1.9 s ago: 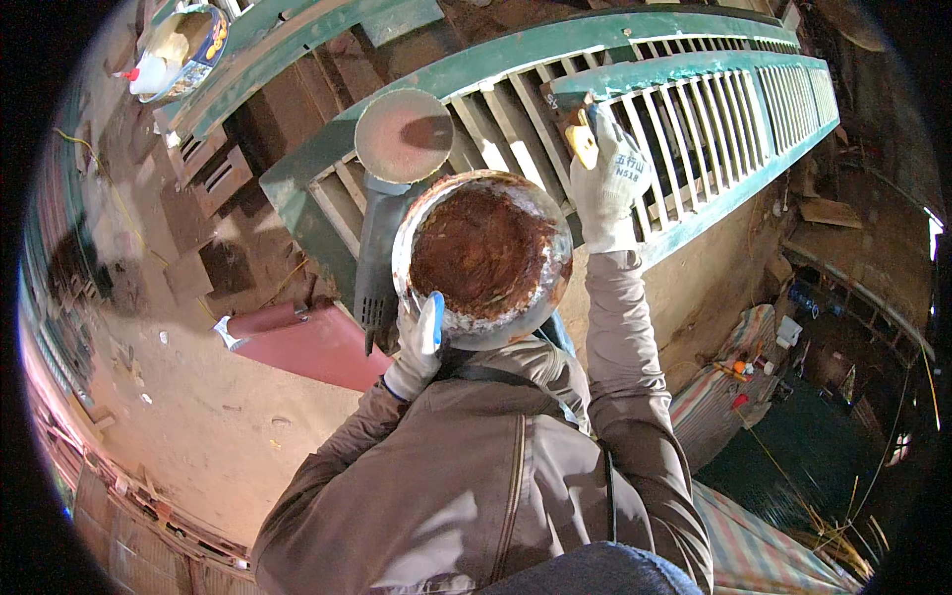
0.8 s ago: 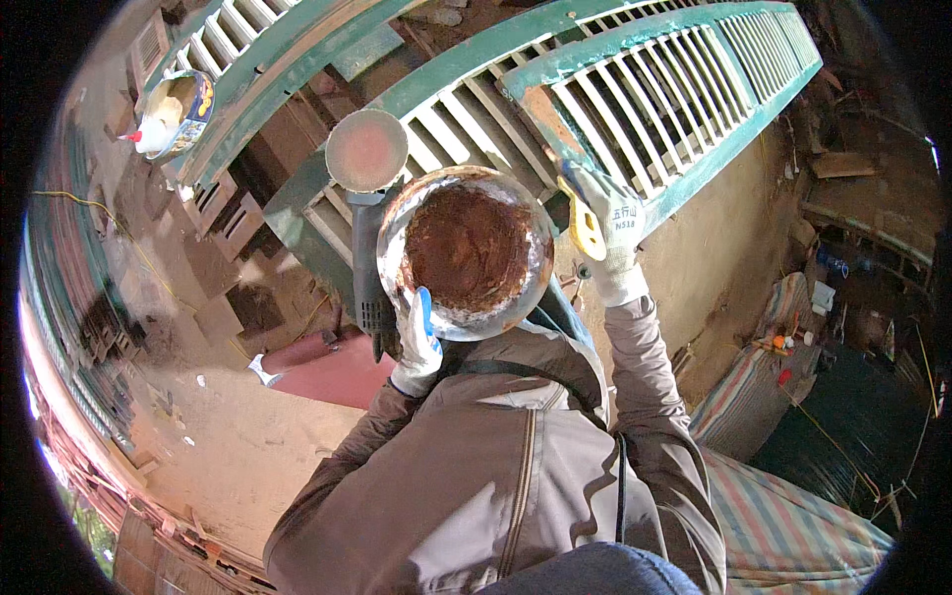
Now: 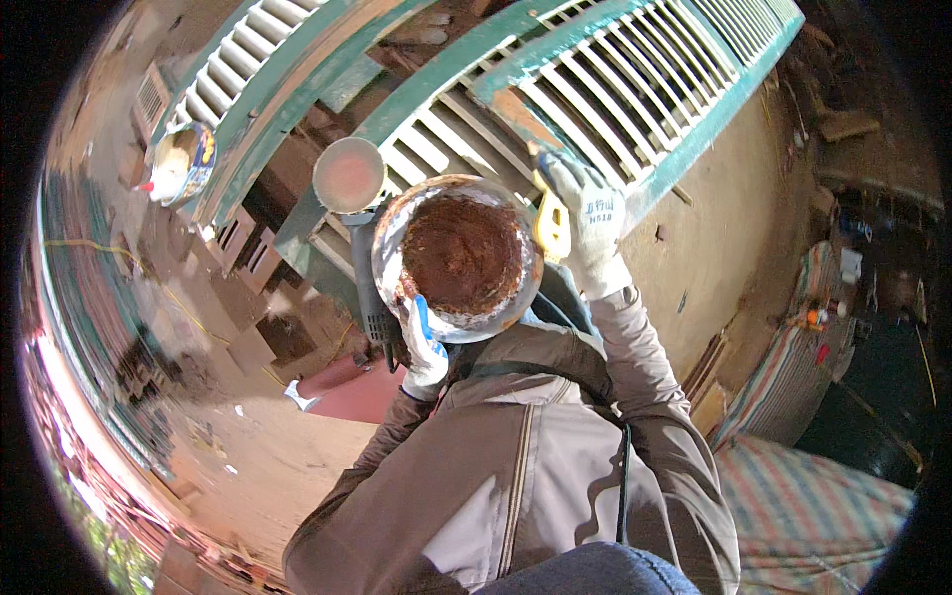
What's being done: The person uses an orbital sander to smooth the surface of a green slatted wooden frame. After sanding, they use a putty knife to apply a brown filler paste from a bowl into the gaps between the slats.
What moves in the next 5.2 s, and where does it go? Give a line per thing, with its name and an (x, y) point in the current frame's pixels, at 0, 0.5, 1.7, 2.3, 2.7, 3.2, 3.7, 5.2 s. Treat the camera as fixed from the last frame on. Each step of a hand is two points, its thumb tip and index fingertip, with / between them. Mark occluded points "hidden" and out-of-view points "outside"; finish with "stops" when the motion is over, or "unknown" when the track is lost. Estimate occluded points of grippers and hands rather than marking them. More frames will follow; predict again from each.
metal bowl of brown filler paste: (457, 257) (432, 245) (710, 205) (743, 206) (787, 187) (786, 188) (761, 126) (644, 100)
yellow-handled putty knife: (547, 208) (688, 282) (746, 303) (727, 301) (794, 308) (812, 264) (767, 178) (748, 124)
left hand: (427, 322)/(413, 296) (407, 317)/(395, 287) (673, 252)/(675, 226) (716, 242)/(699, 205) (744, 238)/(741, 201) (768, 208)/(757, 159) (751, 144)/(717, 93) (628, 143)/(605, 122)
right hand: (546, 189)/(543, 155) (679, 270)/(670, 262) (745, 280)/(764, 273) (730, 281)/(746, 273) (792, 292)/(798, 283) (798, 255)/(803, 243) (763, 170)/(763, 142) (746, 115)/(739, 95)

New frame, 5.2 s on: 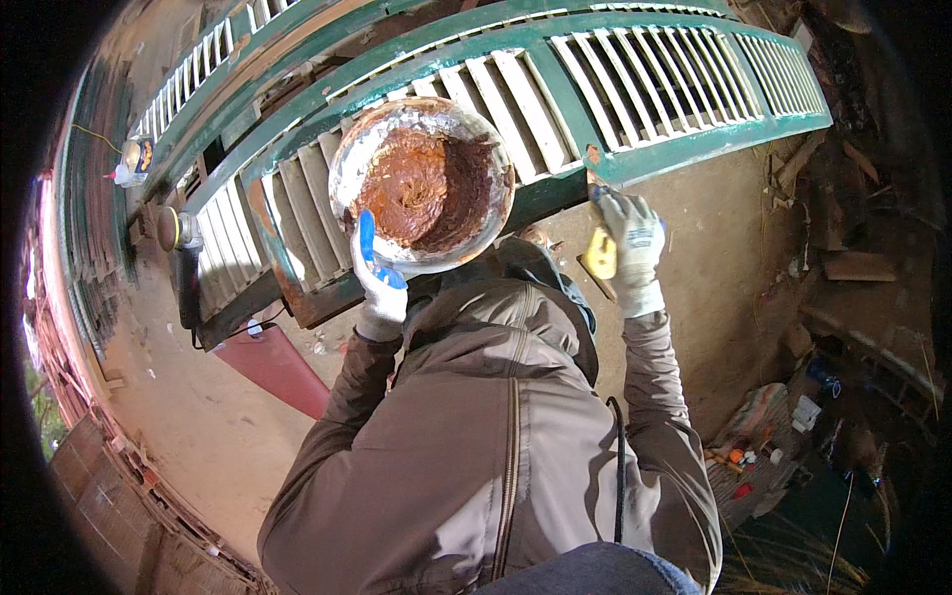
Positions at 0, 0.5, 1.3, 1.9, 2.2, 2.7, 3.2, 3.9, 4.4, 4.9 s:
yellow-handled putty knife: (598, 234) (623, 204) (622, 213) (615, 202) (613, 190) (602, 211) (619, 218) (651, 191) (624, 186) (623, 207)
right hand: (602, 221)/(599, 192) (616, 199)/(610, 174) (618, 202)/(614, 175) (618, 196)/(614, 169) (608, 191)/(608, 161) (603, 203)/(603, 176) (611, 200)/(611, 176) (636, 181)/(637, 174) (619, 191)/(626, 163) (612, 196)/(612, 172)

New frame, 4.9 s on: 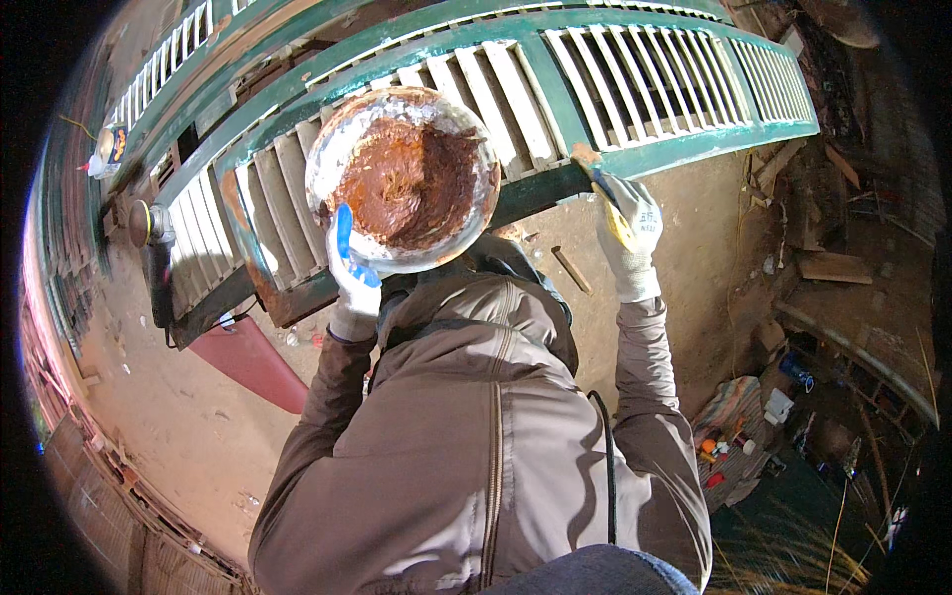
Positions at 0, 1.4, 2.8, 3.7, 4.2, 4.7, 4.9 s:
metal bowl of brown filler paste: (402, 178) (408, 175) (416, 89) (367, 85) stops
yellow-handled putty knife: (608, 207) (599, 207) (592, 152) (518, 108) (534, 92) (536, 80) (551, 74)
left hand: (326, 231)/(336, 202) (335, 218)/(348, 195) (352, 135)/(336, 99) (335, 161)/(312, 134) stops
right hand: (598, 195)/(599, 171) (599, 190)/(594, 166) (535, 133)/(537, 113) (539, 93)/(540, 78) (541, 81)/(540, 60) (539, 79)/(541, 54) (549, 78)/(557, 54)

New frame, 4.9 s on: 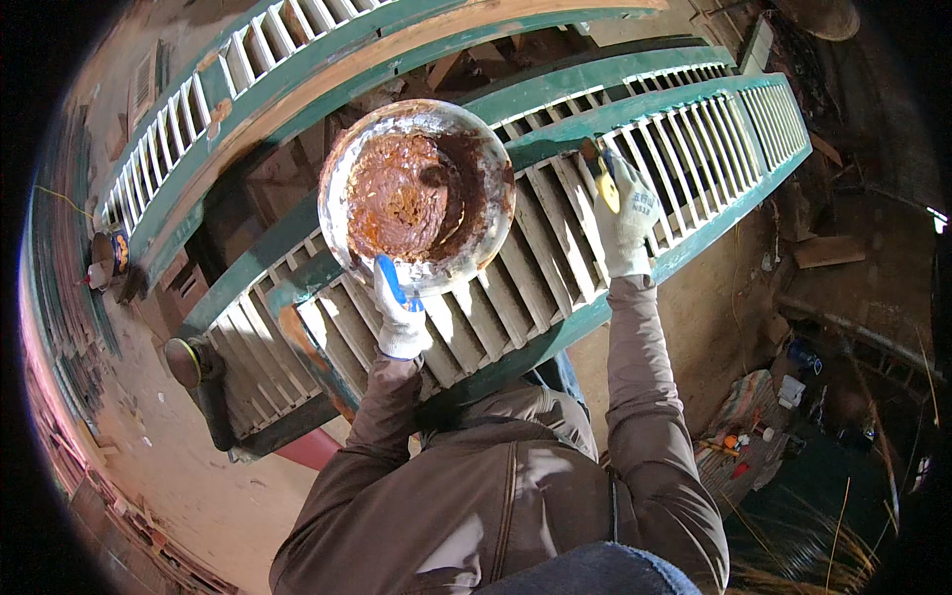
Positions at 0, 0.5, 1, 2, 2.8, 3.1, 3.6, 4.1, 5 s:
metal bowl of brown filler paste: (416, 196) (418, 200) (421, 196) (356, 176) (645, 76) (655, 42) (633, 41) (635, 40) (625, 39)
yellow-handled putty knife: (604, 177) (609, 177) (619, 167) (721, 341) (780, 247) (767, 215) (764, 230) (773, 219) (768, 215)
left hand: (406, 286)/(371, 261) (406, 281)/(376, 260) (393, 282)/(367, 258) (319, 241)/(312, 213) (624, 97)/(610, 76) (637, 51)/(617, 40) (620, 59)/(601, 47) (624, 53)/(602, 44) (612, 62)/(595, 47)
right hand: (603, 181)/(608, 155) (598, 184)/(609, 157) (613, 162)/(615, 153) (712, 326)/(715, 313) (776, 237)/(781, 225) (768, 206)/(771, 189) (763, 212)/(763, 199) (764, 208)/(764, 192) (763, 201)/(763, 186)

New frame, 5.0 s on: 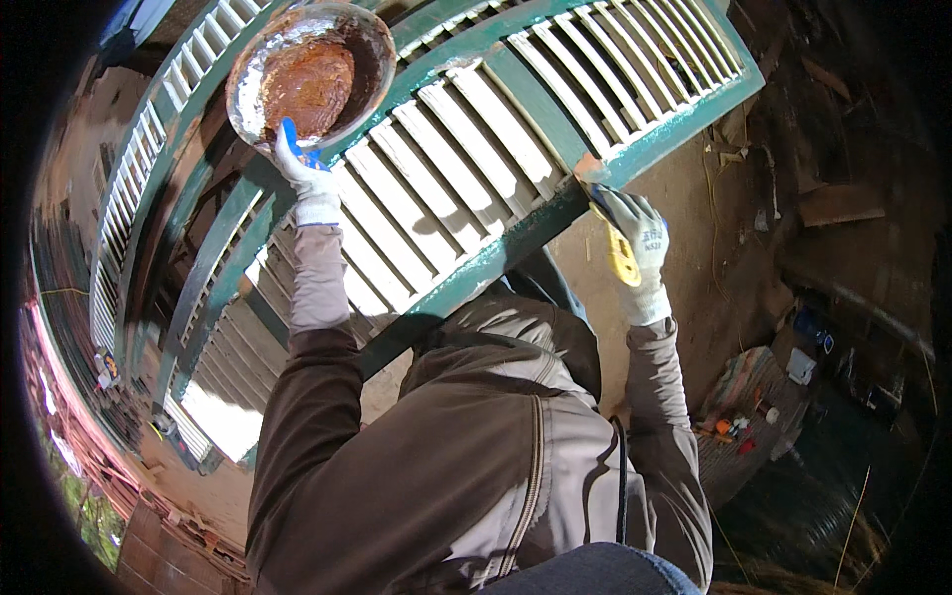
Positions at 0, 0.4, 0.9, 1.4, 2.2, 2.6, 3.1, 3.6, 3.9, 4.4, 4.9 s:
metal bowl of brown filler paste: (311, 79) (313, 88) (330, 83) (333, 84) stops
yellow-handled putty knife: (613, 237) (604, 206) (492, 116) (491, 124) (493, 92) (505, 101) (486, 120) (495, 108) (508, 78) (509, 93) (489, 99)
left hand: (281, 137)/(279, 118) (297, 139)/(287, 126) (320, 137)/(302, 123) (304, 153)/(293, 138) (314, 164)/(301, 149) (319, 143)/(296, 138) (319, 161)/(306, 145) (321, 165)/(306, 150) (324, 163)/(307, 148) (317, 147)/(297, 140) (322, 163)/(308, 146)
right hand: (604, 212)/(600, 186) (597, 189)/(592, 156) (517, 97)/(513, 71) (496, 103)/(487, 79) (514, 85)/(516, 65) (518, 97)/(516, 69) (508, 102)/(511, 90) (513, 99)/(509, 77) (522, 80)/(520, 61) (522, 87)/(524, 74) (501, 89)/(498, 68)

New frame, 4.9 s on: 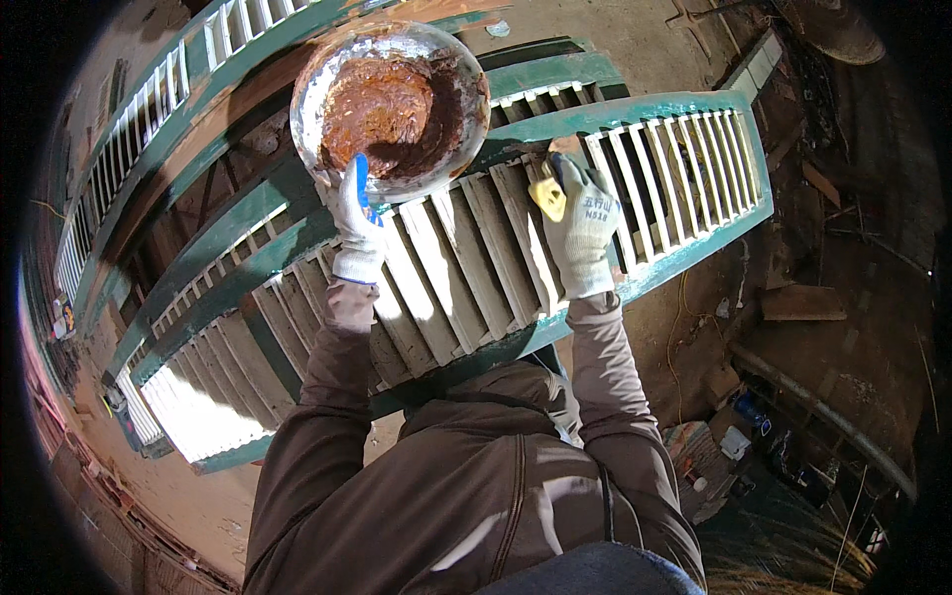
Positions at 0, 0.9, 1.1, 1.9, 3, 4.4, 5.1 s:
metal bowl of brown filler paste: (390, 112) (381, 100) (357, 97) (359, 98) (594, 308) (719, 326) (705, 117)
yellow-handled putty knife: (547, 187) (568, 204) (536, 160) (641, 215) (689, 396) (718, 369) (778, 265)
left hand: (351, 186)/(341, 162) (339, 164)/(328, 140) (325, 164)/(324, 140) (326, 156)/(320, 137) (556, 328)/(533, 252) (693, 331)/(703, 301) (680, 123)/(663, 97)
right hand: (562, 182)/(565, 160) (572, 199)/(582, 169) (559, 157)/(565, 133) (609, 204)/(615, 196) (673, 366)/(682, 345) (719, 358)/(721, 348) (772, 252)/(777, 239)

